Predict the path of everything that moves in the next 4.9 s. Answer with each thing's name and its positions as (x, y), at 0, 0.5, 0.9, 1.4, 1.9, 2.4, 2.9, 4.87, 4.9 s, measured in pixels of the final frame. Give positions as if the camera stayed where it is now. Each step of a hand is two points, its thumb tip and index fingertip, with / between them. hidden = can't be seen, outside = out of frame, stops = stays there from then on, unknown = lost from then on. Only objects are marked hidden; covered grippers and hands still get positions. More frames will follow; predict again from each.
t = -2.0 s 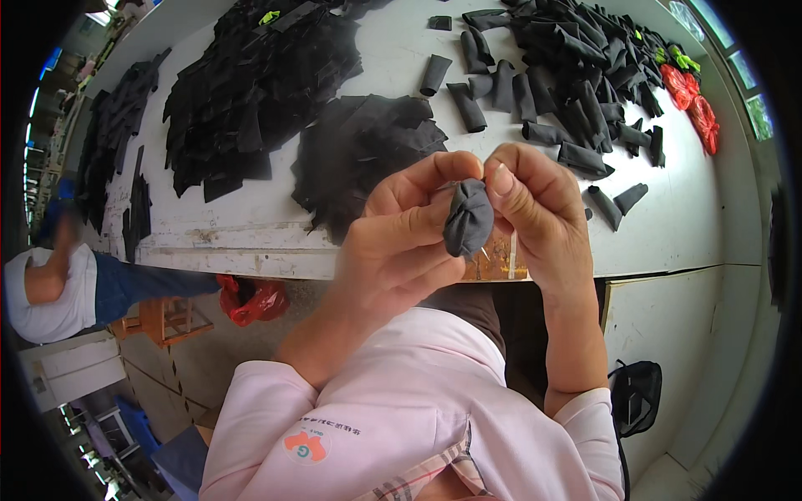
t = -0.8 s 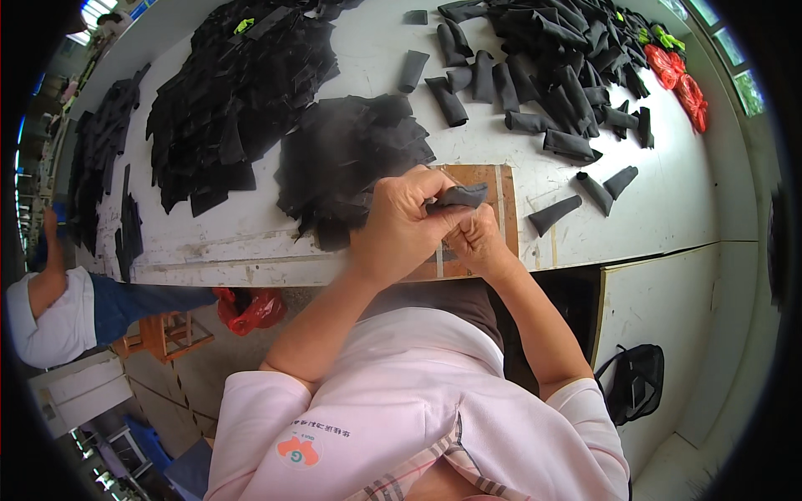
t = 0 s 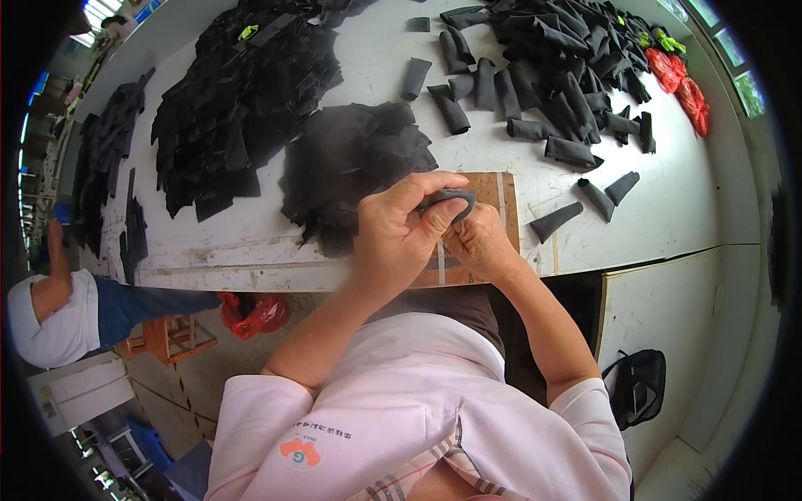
dark grey fabric sleeve: (451, 203) (422, 200) hidden hidden hidden hidden hidden hidden hidden
dark grey fabric sleeve: hidden hidden hidden hidden (363, 174) (415, 254) (435, 252) (418, 242) (416, 242)
left hand: (459, 204)/(457, 197) (382, 185)/(395, 175) (346, 168)/(343, 134) (333, 160)/(331, 154) (355, 184)/(361, 176) (409, 239)/(411, 230) (413, 234)/(408, 228) (412, 258)/(411, 240) (413, 259)/(414, 242)
right hand: (432, 232)/(438, 226) (436, 234)/(454, 230) (527, 156)/(499, 175) (437, 247)/(444, 248) (424, 267)/(438, 251) (425, 259)/(426, 251) (433, 250)/(442, 248) (428, 260)/(431, 255) (430, 261)/(432, 259)

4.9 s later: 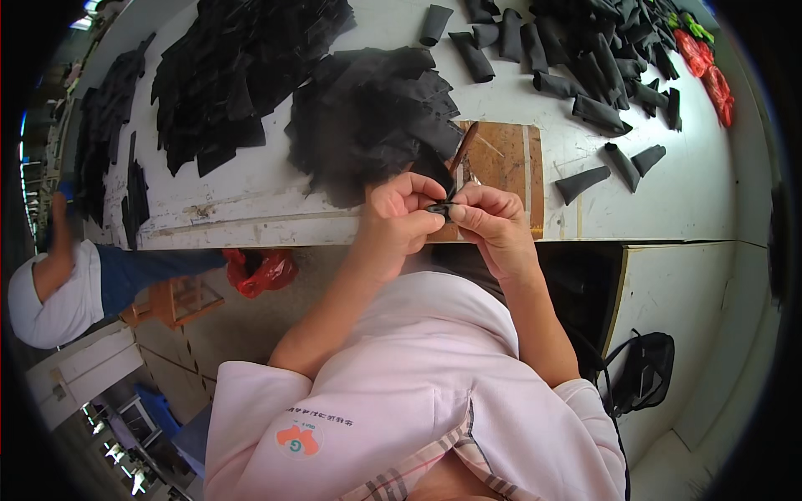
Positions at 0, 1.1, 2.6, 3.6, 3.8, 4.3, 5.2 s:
dark grey fabric sleeve: (437, 190) (472, 136) (457, 155) (447, 150) (454, 153) (481, 152) (440, 159)
left hand: (433, 209)/(434, 190) (446, 115)/(463, 93) (439, 146)/(444, 120) (440, 153)/(436, 149) (454, 153)/(446, 146) (485, 157)/(486, 146) (412, 135)/(429, 127)
right hand: (452, 211)/(454, 210) (500, 93)/(495, 136) (467, 130)/(466, 156) (451, 170)/(463, 166) (453, 175)/(473, 169) (456, 174)/(464, 174) (448, 173)/(461, 168)

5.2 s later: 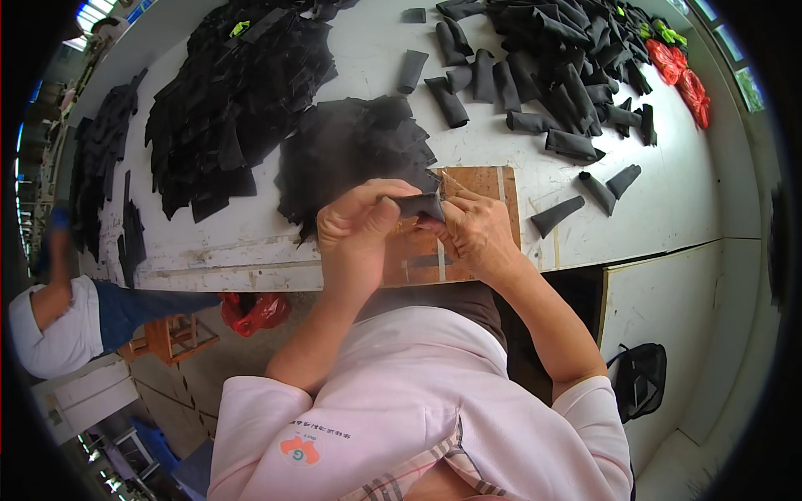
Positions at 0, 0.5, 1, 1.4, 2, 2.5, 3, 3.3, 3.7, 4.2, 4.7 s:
dark grey fabric sleeve: (419, 207) (576, 72) (529, 81) stops
dark grey fabric sleeve: hidden hidden hidden (407, 222) (418, 242) (435, 255) (433, 240) (425, 198) (410, 182) (432, 209) (407, 197)
left hand: (387, 200)/(402, 190) (375, 177)/(371, 161) (355, 176)/(347, 175) (387, 226)/(387, 221) (405, 247)/(405, 225) (421, 279)/(431, 252) (417, 221)/(425, 210) (392, 188)/(421, 168) (379, 172)/(397, 152) (420, 214)/(420, 188) (405, 208)/(409, 192)
right hand: (424, 222)/(437, 216) (524, 113)/(491, 149) (451, 226)/(447, 249) (406, 255)/(420, 236) (432, 243)/(433, 239) (447, 242)/(444, 252) (450, 213)/(454, 224) (442, 178)/(441, 206) (427, 167)/(430, 198) (431, 190)/(433, 209) (416, 227)/(444, 200)

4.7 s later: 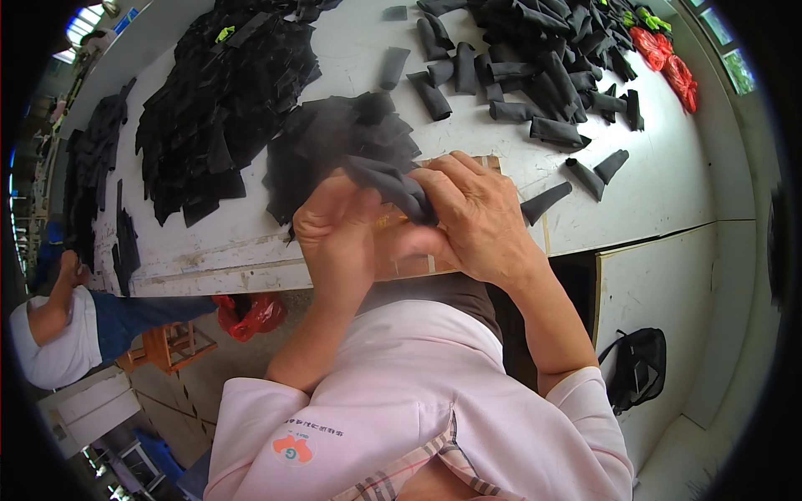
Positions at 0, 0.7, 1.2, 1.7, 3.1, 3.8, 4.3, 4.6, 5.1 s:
dark grey fabric sleeve: (391, 187) (428, 190) (402, 193) hidden hidden hidden hidden hidden hidden
dark grey fabric sleeve: hidden hidden hidden hidden (440, 244) (447, 226) (409, 231) (400, 231) (411, 236)
left hand: (389, 197)/(392, 181) (429, 190)/(426, 171) (356, 174)/(368, 168) (303, 198)/(288, 175) (376, 251)/(395, 236) (412, 247)/(412, 241) (396, 245)/(394, 240) (392, 236)/(386, 225) (385, 247)/(385, 233)
right hand: (401, 217)/(429, 189) (414, 222)/(425, 212) (409, 226)/(428, 214) (510, 77)/(480, 97) (445, 234)/(433, 224) (431, 243)/(438, 246) (409, 252)/(410, 240) (413, 238)/(415, 225) (408, 246)/(412, 258)

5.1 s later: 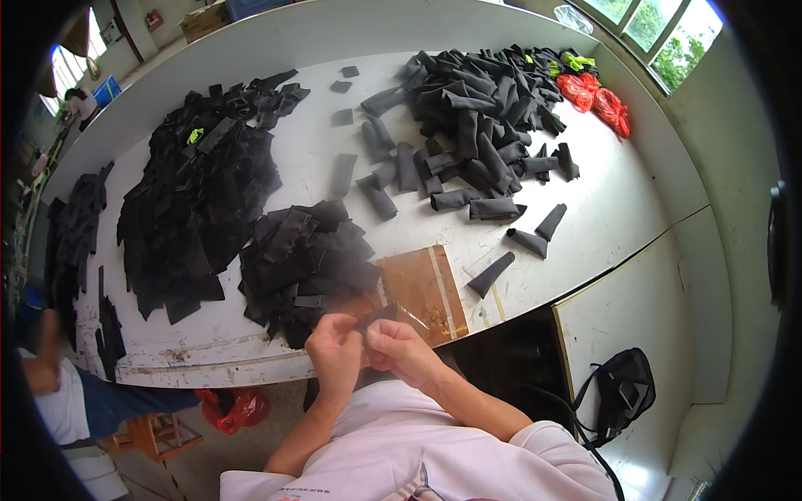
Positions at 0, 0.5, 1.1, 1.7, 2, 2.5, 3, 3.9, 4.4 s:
dark grey fabric sleeve: (373, 322) (370, 402) (376, 328) (365, 281) (384, 297) (371, 289) (348, 281) (351, 282) (376, 215)
left hand: (352, 334)/(351, 323) (353, 409)/(381, 372) (359, 322)/(357, 311) (342, 278)/(358, 258) (370, 297)/(367, 272) (363, 294)/(351, 266) (329, 287)/(341, 280) (313, 282)/(339, 268) (359, 275)/(360, 267)
right hand: (372, 331)/(377, 340) (385, 369)/(389, 373) (378, 322)/(392, 322) (380, 258)/(382, 281) (373, 276)/(381, 293) (375, 276)/(378, 295) (372, 320)/(385, 292) (374, 299)/(388, 295) (395, 252)/(390, 268)

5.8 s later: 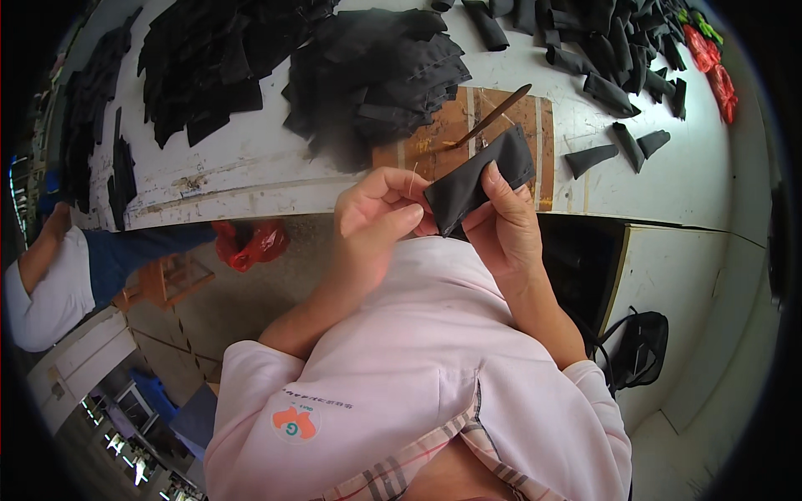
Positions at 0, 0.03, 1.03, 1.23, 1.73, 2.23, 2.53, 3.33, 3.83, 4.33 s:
dark grey fabric sleeve: (477, 180) (477, 180) (479, 176) (467, 176) (437, 137) (442, 139) (451, 182) (503, 233) (463, 81) (492, 128)
left hand: (415, 212)/(427, 185) (418, 209)/(428, 184) (438, 199)/(442, 184) (441, 198)/(441, 188) (425, 174)/(425, 166) (416, 169)/(418, 149) (439, 183)/(439, 153) (498, 190)/(541, 131) (434, 79)/(459, 57) (480, 122)/(475, 98)
right hand: (493, 169)/(477, 151) (495, 168)/(478, 151) (494, 164)/(484, 152) (463, 181)/(470, 189) (447, 183)/(453, 171) (449, 172)/(448, 185) (462, 166)/(457, 183) (528, 149)/(529, 160) (490, 69)/(489, 108) (484, 102)/(482, 126)

